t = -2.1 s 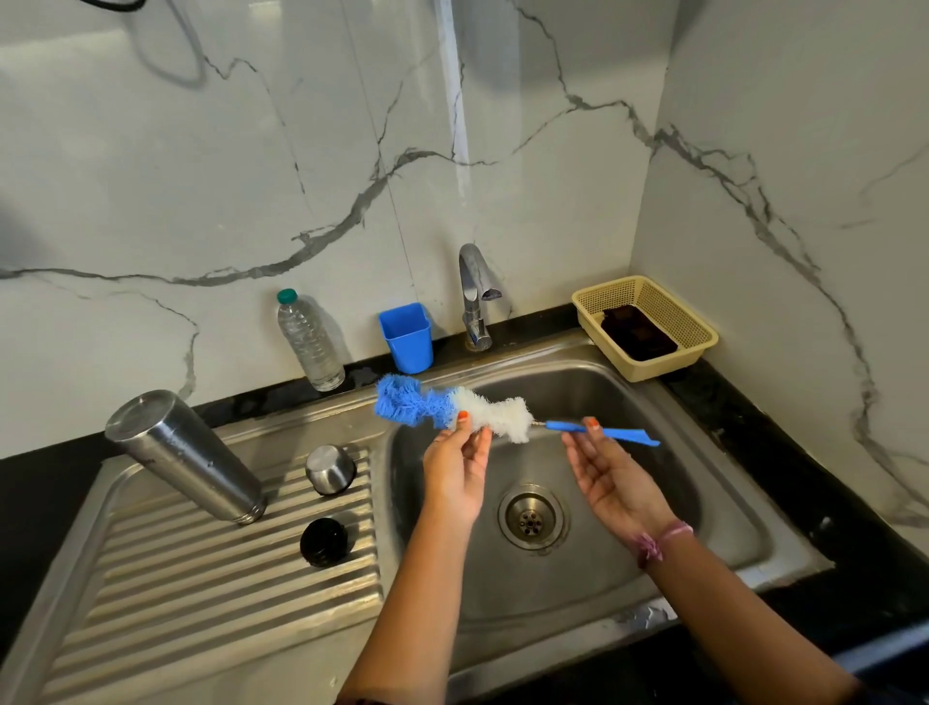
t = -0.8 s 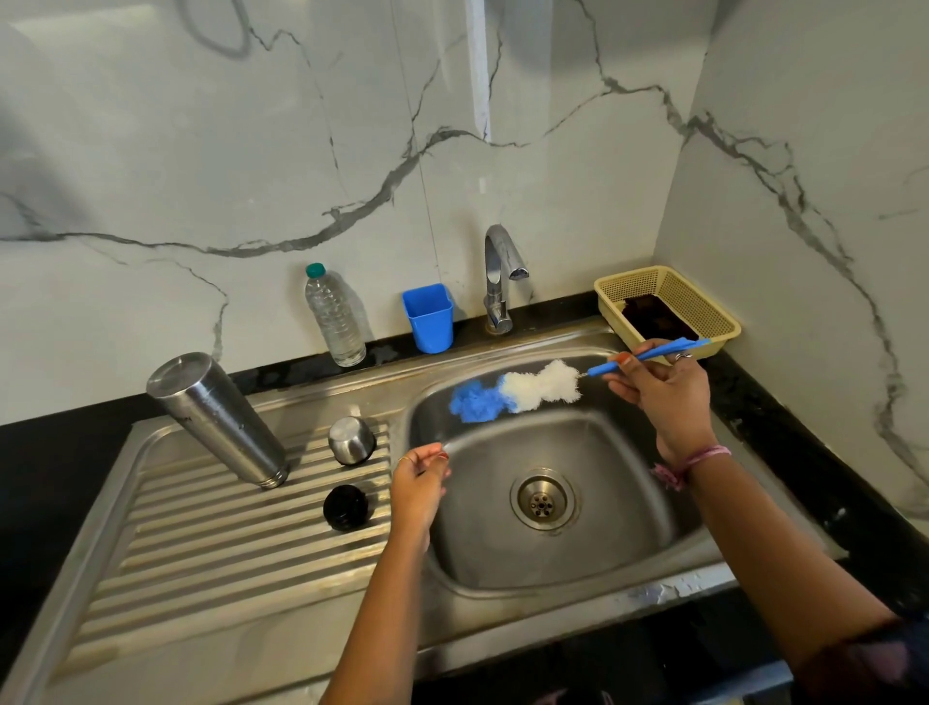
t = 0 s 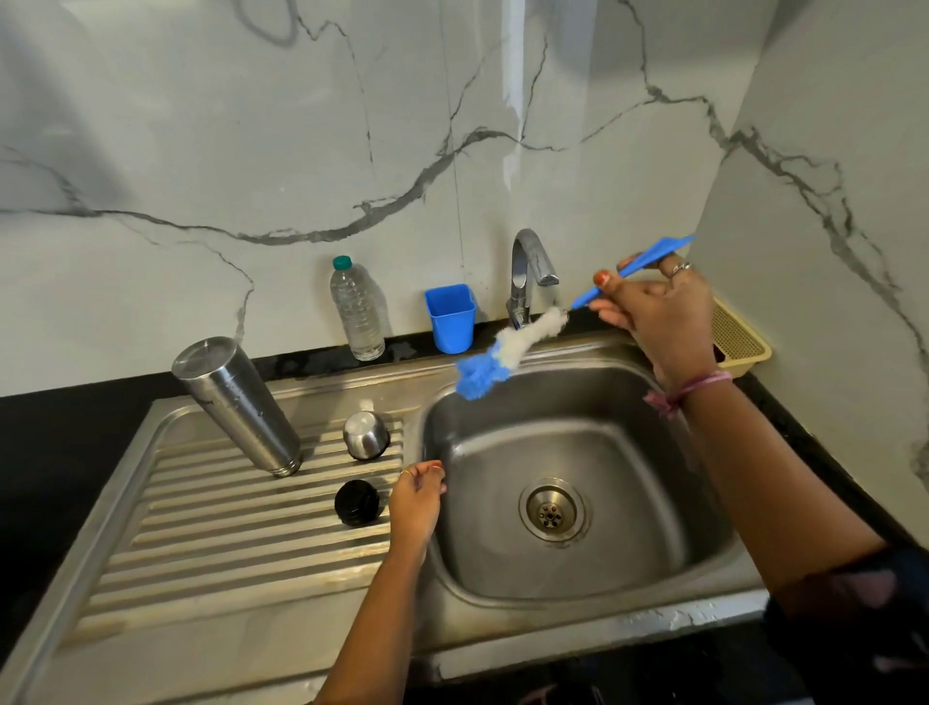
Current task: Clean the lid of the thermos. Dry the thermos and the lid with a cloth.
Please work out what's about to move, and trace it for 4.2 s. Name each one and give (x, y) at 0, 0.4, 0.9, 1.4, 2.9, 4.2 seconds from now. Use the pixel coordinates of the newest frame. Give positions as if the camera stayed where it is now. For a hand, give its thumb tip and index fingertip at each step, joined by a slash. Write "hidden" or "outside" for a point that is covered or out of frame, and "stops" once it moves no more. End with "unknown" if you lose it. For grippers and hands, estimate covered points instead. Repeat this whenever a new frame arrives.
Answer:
blue and white bottle brush: (553, 321) (510, 228) (472, 258) stops
stainless steel thermos: (242, 408) (242, 408) (242, 408) (242, 408) (248, 417) (399, 422)
left hand: (436, 472)/(443, 468) (434, 465)/(441, 464) (439, 467)/(443, 465) (440, 467)/(443, 464) (268, 364)/(228, 323) (324, 371)/(310, 366)
right hand: (600, 267)/(616, 262) (552, 176)/(569, 170) (488, 208)/(496, 198) (484, 220)/(498, 203) (430, 413)/(426, 402) (500, 422)/(470, 450)

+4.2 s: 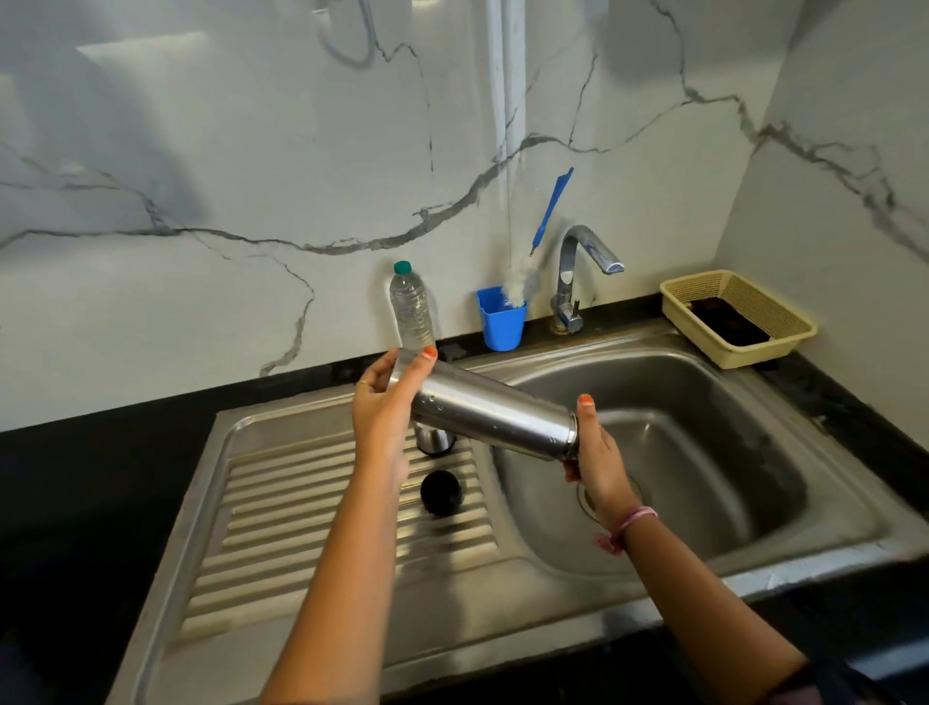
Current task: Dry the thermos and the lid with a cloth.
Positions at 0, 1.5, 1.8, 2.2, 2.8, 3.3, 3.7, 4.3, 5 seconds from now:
stainless steel thermos: (486, 408) (601, 375) (603, 387) (607, 392) (609, 398) (613, 387) (612, 411) (622, 417) (622, 416)
dark purple cloth: (727, 321) (727, 321) (727, 321) (720, 321) (718, 308) (729, 298) (646, 310) (645, 318) (645, 326)
left hand: (433, 356)/(407, 357) (645, 365)/(582, 343) (650, 376)/(584, 354) (651, 382)/(593, 360) (654, 386)/(593, 360) (667, 374)/(597, 352) (667, 397)/(611, 355) (672, 413)/(619, 362) (675, 406)/(619, 356)
right hand: (588, 401)/(556, 431) (697, 352)/(692, 334) (734, 311)/(736, 302) (721, 328)/(743, 324) (718, 313)/(725, 307) (728, 319)/(720, 297) (686, 317)/(630, 287) (685, 314)/(621, 295) (705, 324)/(635, 299)

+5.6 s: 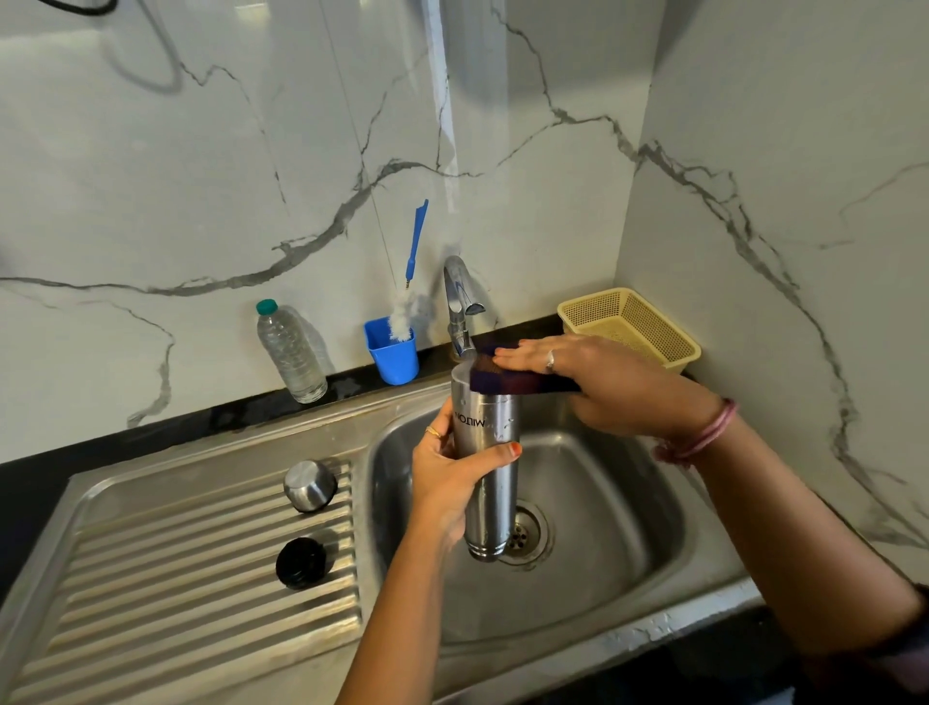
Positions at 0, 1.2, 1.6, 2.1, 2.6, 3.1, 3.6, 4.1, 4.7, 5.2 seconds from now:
stainless steel thermos: (486, 459) (474, 437) (495, 458) (461, 417) (470, 424) (498, 430) (446, 408) (490, 425) (463, 415) (487, 443)
dark purple cloth: (511, 378) (497, 433) (473, 348) (490, 424) (476, 379) (491, 324) (498, 432) (473, 306) (499, 415) (476, 354)
left hand: (520, 458)/(479, 401) (433, 396)/(462, 386) (446, 394)/(466, 379) (419, 374)/(445, 374) (452, 380)/(442, 366) (481, 387)/(470, 377) (423, 373)/(434, 374) (479, 390)/(472, 379) (444, 384)/(445, 373) (471, 396)/(472, 386)
right hand: (566, 380)/(494, 347) (492, 458)/(497, 396) (471, 380)/(480, 325) (484, 450)/(496, 389) (490, 404)/(493, 351) (485, 344)/(506, 288) (497, 463)/(510, 399) (477, 319)/(483, 275) (484, 435)/(495, 372) (467, 387)/(475, 327)

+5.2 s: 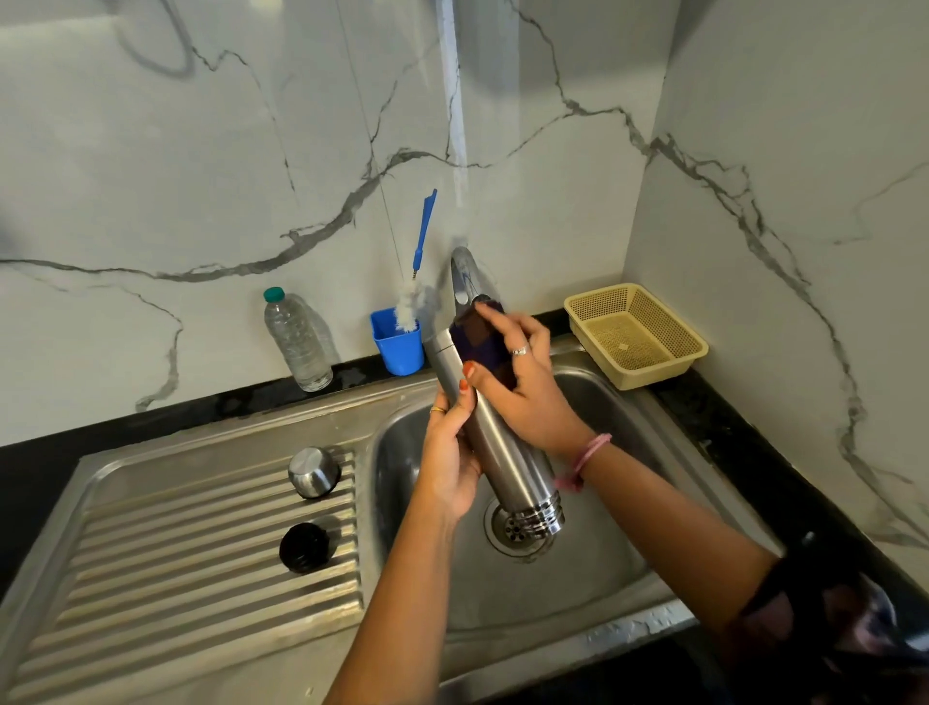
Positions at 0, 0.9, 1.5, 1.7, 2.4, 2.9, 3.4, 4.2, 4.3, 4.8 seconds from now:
stainless steel thermos: (491, 433) (491, 424) (480, 433) (496, 438) (463, 424) (474, 422) (477, 422) (454, 409) (469, 415) (479, 420)
dark purple cloth: (482, 345) (484, 332) (489, 368) (474, 316) (494, 417) (480, 382) (497, 383) (500, 425) (491, 383) (476, 343)
left hand: (475, 386)/(477, 376) (477, 384)/(479, 380) (471, 385)/(468, 382) (483, 397)/(485, 390) (460, 383)/(450, 384) (464, 388)/(470, 379) (473, 380)/(468, 378) (455, 372)/(441, 376) (472, 375)/(452, 376) (478, 378)/(476, 378)
right hand: (472, 376)/(481, 317) (477, 352)/(490, 294) (479, 383)/(495, 329) (483, 322)/(486, 280) (496, 429)/(502, 375) (481, 400)/(488, 341) (488, 388)/(501, 335) (493, 439)/(507, 379) (486, 400)/(500, 345) (479, 365)/(484, 317)

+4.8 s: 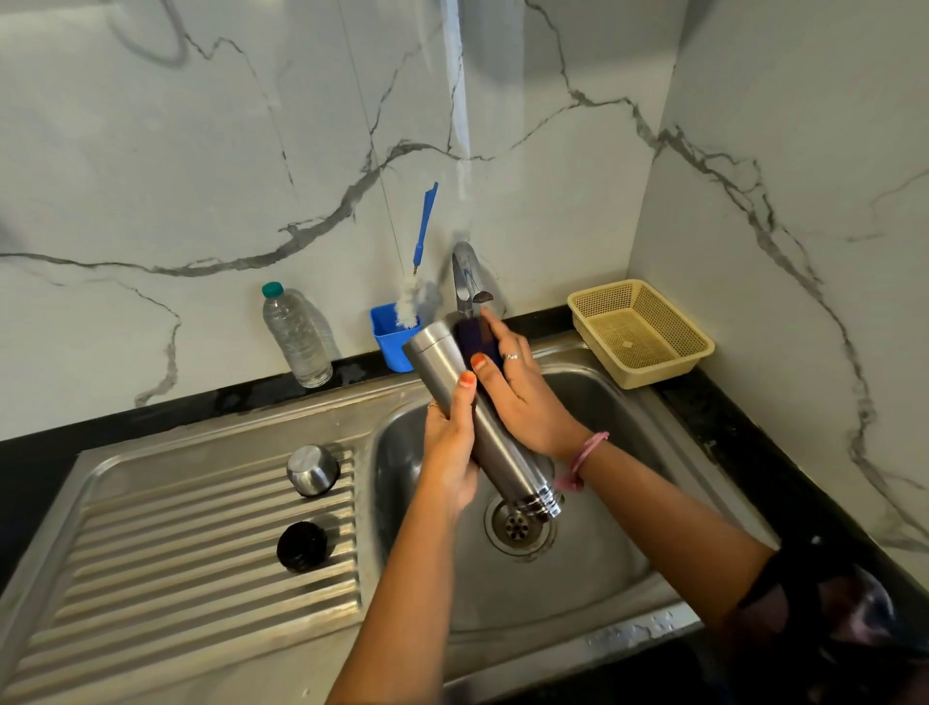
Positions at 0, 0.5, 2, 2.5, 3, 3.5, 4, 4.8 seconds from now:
stainless steel thermos: (479, 420) (455, 410) (466, 425) (497, 442) (468, 429) (457, 419) (475, 401) (457, 372)
dark purple cloth: (476, 342) (497, 413) (495, 413) (506, 365) (502, 401) (550, 494) (549, 515) (548, 501)
left hand: (478, 378)/(477, 377) (449, 370)/(450, 374) (465, 376)/(446, 386) (484, 381)/(487, 391) (456, 375)/(458, 383) (438, 362)/(453, 373) (462, 343)/(476, 359) (453, 355)/(492, 343)
right hand: (479, 364)/(485, 315) (494, 432)/(501, 373) (494, 432)/(501, 373) (504, 382)/(519, 333) (505, 417)/(502, 382) (559, 482)/(504, 454) (549, 487)/(482, 486) (539, 516)/(495, 485)

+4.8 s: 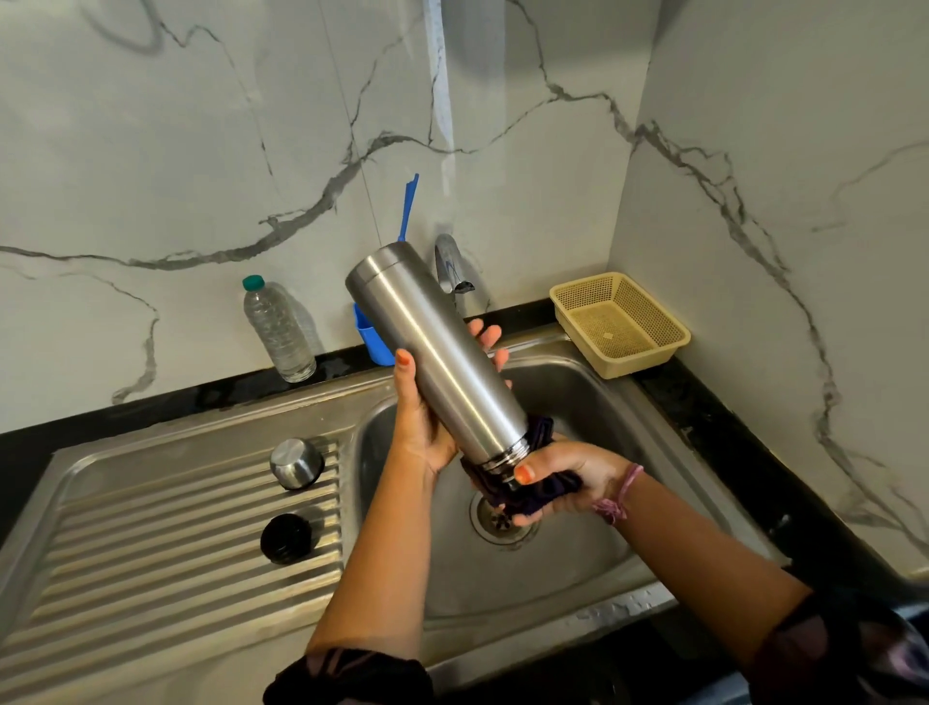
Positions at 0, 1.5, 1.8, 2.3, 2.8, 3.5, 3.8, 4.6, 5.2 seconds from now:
stainless steel thermos: (438, 359) (440, 344) (447, 350) (438, 346) (443, 361) (441, 363) (453, 377) (441, 389) (449, 388)
dark purple cloth: (528, 483) (524, 446) (528, 470) (522, 445) (529, 454) (531, 453) (548, 486) (514, 464) (535, 491)
left hand: (433, 341)/(473, 332) (489, 356)/(471, 352) (480, 365)/(475, 359) (492, 368)/(470, 362) (471, 371)/(465, 367) (476, 371)/(472, 368) (459, 378)/(477, 369) (485, 371)/(463, 400) (455, 385)/(459, 392)
right hand: (518, 496)/(477, 470) (484, 477)/(493, 434) (496, 480)/(486, 450) (482, 477)/(492, 424) (497, 487)/(491, 445) (495, 490)/(494, 439) (526, 496)/(499, 472) (498, 485)/(528, 414) (507, 517)/(492, 481)

